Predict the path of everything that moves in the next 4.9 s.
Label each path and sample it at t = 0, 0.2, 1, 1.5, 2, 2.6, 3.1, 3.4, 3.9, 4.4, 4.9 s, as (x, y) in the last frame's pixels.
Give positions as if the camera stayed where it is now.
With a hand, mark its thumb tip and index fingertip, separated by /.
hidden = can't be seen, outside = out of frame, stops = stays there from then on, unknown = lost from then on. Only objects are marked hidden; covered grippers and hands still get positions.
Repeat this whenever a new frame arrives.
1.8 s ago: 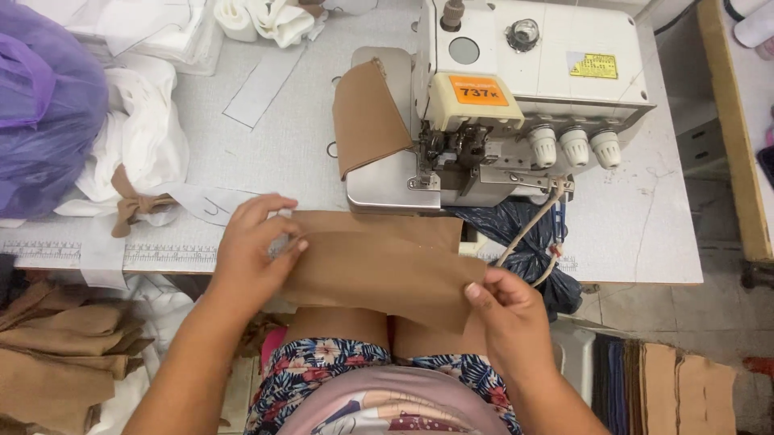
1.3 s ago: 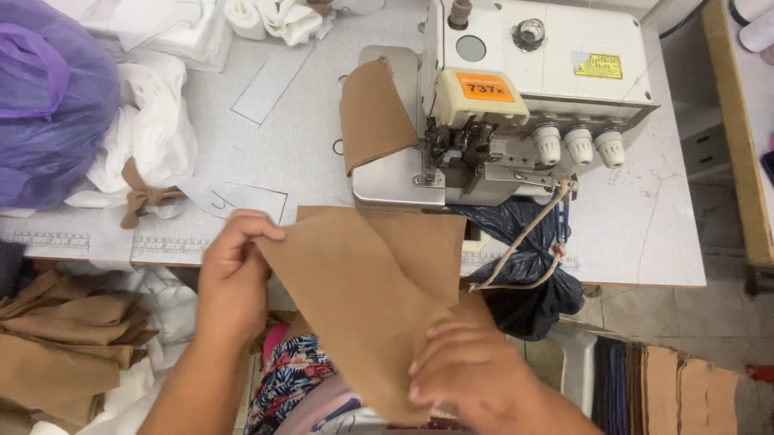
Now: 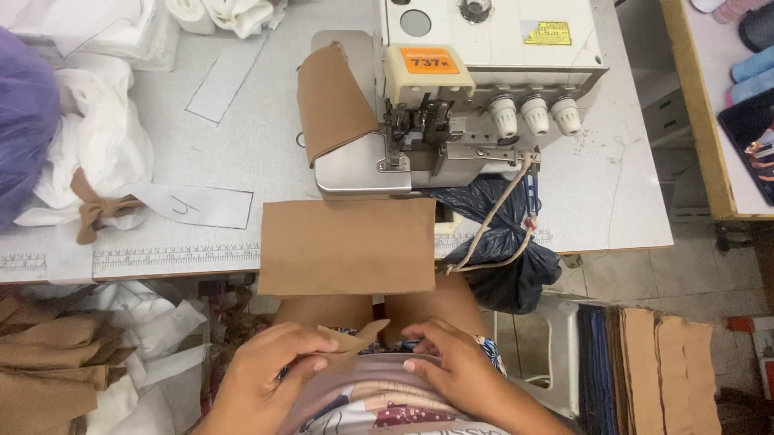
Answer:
brown fabric rectangle: (345, 344) (342, 348) (358, 353) (367, 351) (402, 330) (385, 312) (378, 303) (374, 301) (365, 304) (369, 210) (355, 205)
left hand: (324, 355)/(335, 348) (325, 360)/(335, 352) (336, 366)/(343, 360) (349, 362)/(357, 354) (394, 336)/(407, 325) (347, 297)/(344, 280) (337, 297)/(331, 274) (335, 299)/(323, 277) (323, 297)/(312, 281) (371, 160)/(382, 139) (388, 211)/(386, 180)
right hand: (406, 363)/(403, 335) (404, 374)/(401, 349) (409, 379)/(404, 355) (411, 378)/(406, 354) (396, 370)/(397, 313) (422, 322)/(426, 322) (422, 315)/(422, 306) (423, 310)/(419, 310) (415, 316)/(432, 312) (399, 262)/(380, 244) (390, 256)/(384, 250)

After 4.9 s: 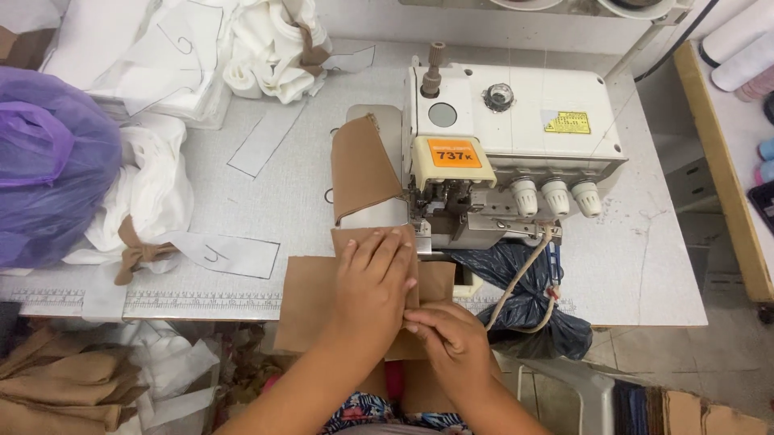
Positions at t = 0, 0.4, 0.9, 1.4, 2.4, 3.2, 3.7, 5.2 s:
brown fabric rectangle: (377, 268) (380, 271) (383, 263) (387, 264) (388, 173) (388, 151) (384, 156) (371, 158)
brown fabric rectangle: (321, 304) (321, 304) (321, 304) (321, 304) (321, 304) (321, 304) (321, 304) (367, 311)
left hand: (408, 276)/(408, 245) (410, 277)/(411, 242) (410, 267)/(416, 232) (399, 259)/(412, 237) (402, 158)/(409, 143) (380, 137)/(388, 130) (371, 146)/(378, 129) (299, 321)/(306, 296)
right hand: (408, 323)/(403, 317) (413, 325)/(407, 320) (419, 310)/(414, 304) (426, 309)/(421, 302) (434, 306)/(428, 295) (501, 431)/(507, 422) outside/(507, 426) (430, 349)/(416, 347)

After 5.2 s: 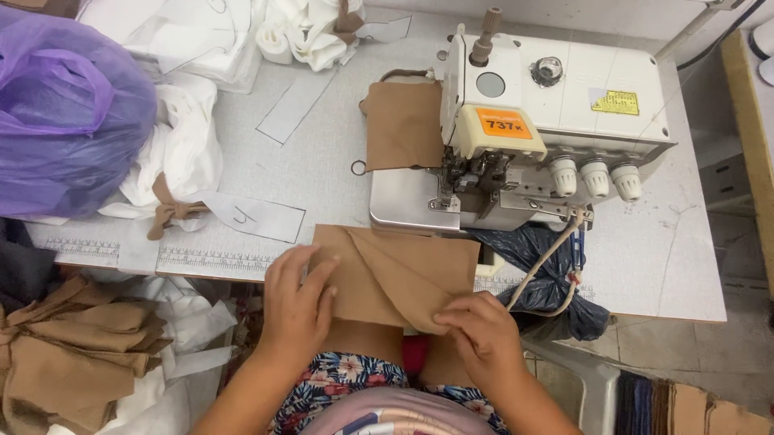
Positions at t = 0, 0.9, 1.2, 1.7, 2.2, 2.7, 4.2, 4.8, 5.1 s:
brown fabric rectangle: (393, 278) (413, 318) (415, 337) (420, 363) (404, 387) (403, 341) (391, 339) (387, 336) (384, 328)
left hand: (325, 284)/(333, 260) (347, 346)/(372, 329) (384, 379)/(404, 368) (418, 391)/(404, 389) (382, 404)/(361, 391) (355, 369)/(363, 307) (360, 329)/(358, 324) (352, 326)/(341, 324) (349, 309)/(346, 316)
right hand: (452, 320)/(438, 317) (474, 315)/(468, 302) (464, 335)/(457, 322) (431, 372)/(420, 359) (442, 377)/(437, 370) (428, 356)/(424, 355) (428, 349)/(426, 310) (427, 347)/(430, 312) (426, 345)/(430, 329)

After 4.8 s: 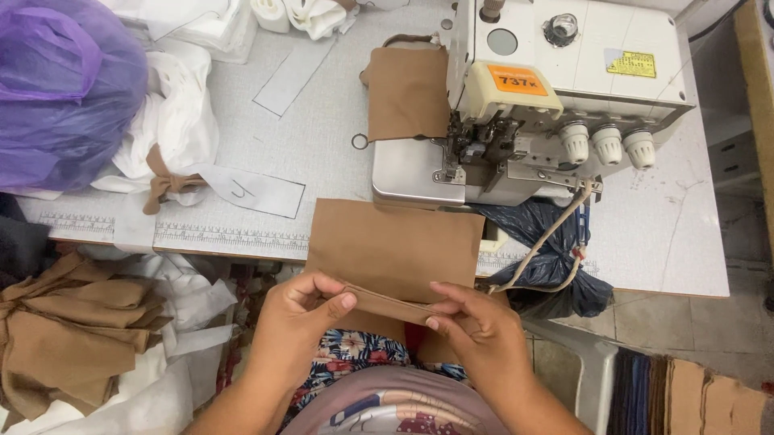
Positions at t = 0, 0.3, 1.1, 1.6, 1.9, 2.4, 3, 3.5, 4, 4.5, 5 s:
brown fabric rectangle: (391, 307) (387, 299) (409, 216) (417, 205) (415, 189) (416, 117) (408, 100) stops
brown fabric rectangle: (394, 249) (394, 249) (394, 249) (394, 249) (394, 249) (394, 249) (402, 254) (394, 251) (379, 288) (374, 329) (393, 347)
left hand: (354, 298)/(343, 296) (351, 280)/(349, 288) (432, 205)/(437, 187) (438, 197)/(449, 178) (434, 179)/(443, 161) (437, 103)/(445, 92) (354, 178)/(359, 164) (311, 251)/(317, 243) (296, 235)/(315, 243) (382, 352)/(373, 346) (389, 347)/(404, 297)
right hand: (431, 319)/(433, 284) (430, 316)/(434, 301) (434, 266)/(433, 256) (450, 253)/(447, 246) (449, 236)/(446, 230) (453, 221)/(458, 209) (465, 259)/(477, 270) (453, 282)/(439, 280) (410, 344)/(395, 343) (391, 365)/(373, 374) (404, 347)/(404, 351)

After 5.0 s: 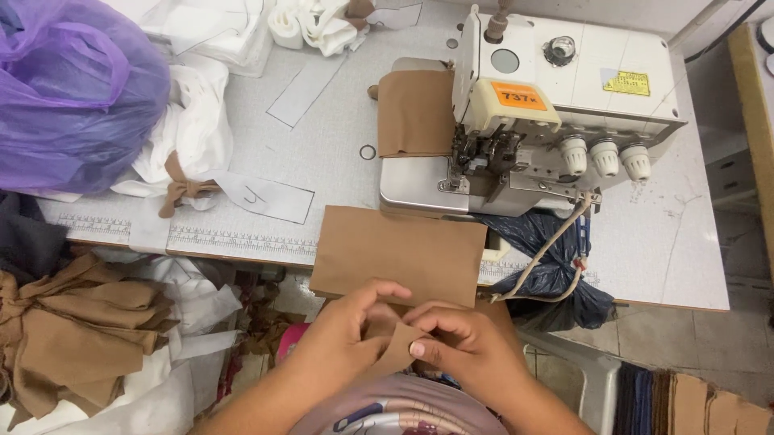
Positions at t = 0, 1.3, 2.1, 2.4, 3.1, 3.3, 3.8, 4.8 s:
brown fabric rectangle: (399, 344) (406, 314) (403, 311) (405, 312) (414, 252) (429, 219) (429, 219) (431, 162)
left hand: (395, 346)/(409, 299) (362, 309)/(350, 288) (361, 306)/(356, 287) (361, 305)/(353, 287) (417, 201)/(429, 180) (441, 175)/(445, 169) (436, 215)/(448, 192) (446, 164)/(448, 141)
right hand: (409, 346)/(410, 349) (451, 331)/(463, 304) (447, 328)/(460, 320) (445, 330)/(456, 304) (435, 298)/(426, 287) (446, 267)/(436, 251) (457, 267)/(444, 254) (459, 211)/(456, 203)

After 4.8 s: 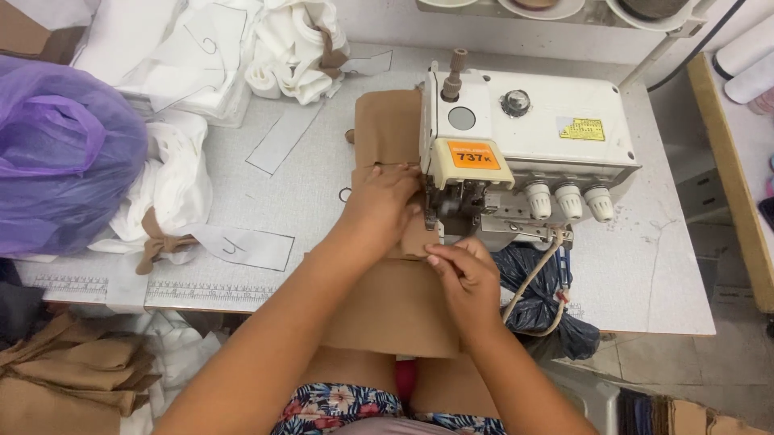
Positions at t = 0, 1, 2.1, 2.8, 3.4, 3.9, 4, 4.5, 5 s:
brown fabric rectangle: (397, 213) (382, 166) stops
brown fabric rectangle: (389, 307) (377, 303) (385, 321) (402, 336) (411, 370) (411, 375) (405, 375) (388, 360) (398, 262)
left hand: (419, 206)/(419, 183) (306, 263)/(307, 248) (306, 309)/(311, 311) (410, 375)/(420, 377) (410, 370)/(398, 374) (418, 372)/(416, 363) (415, 370)/(405, 378) (365, 340)/(365, 342) (416, 217)/(407, 217)
right hand: (432, 255)/(428, 247) (453, 296)/(455, 294) (472, 316)/(470, 313) (442, 359)/(430, 348) (415, 382)/(412, 373) (413, 386)/(407, 378) (412, 388)/(407, 377) (415, 375)/(417, 345) (414, 309)/(422, 300)

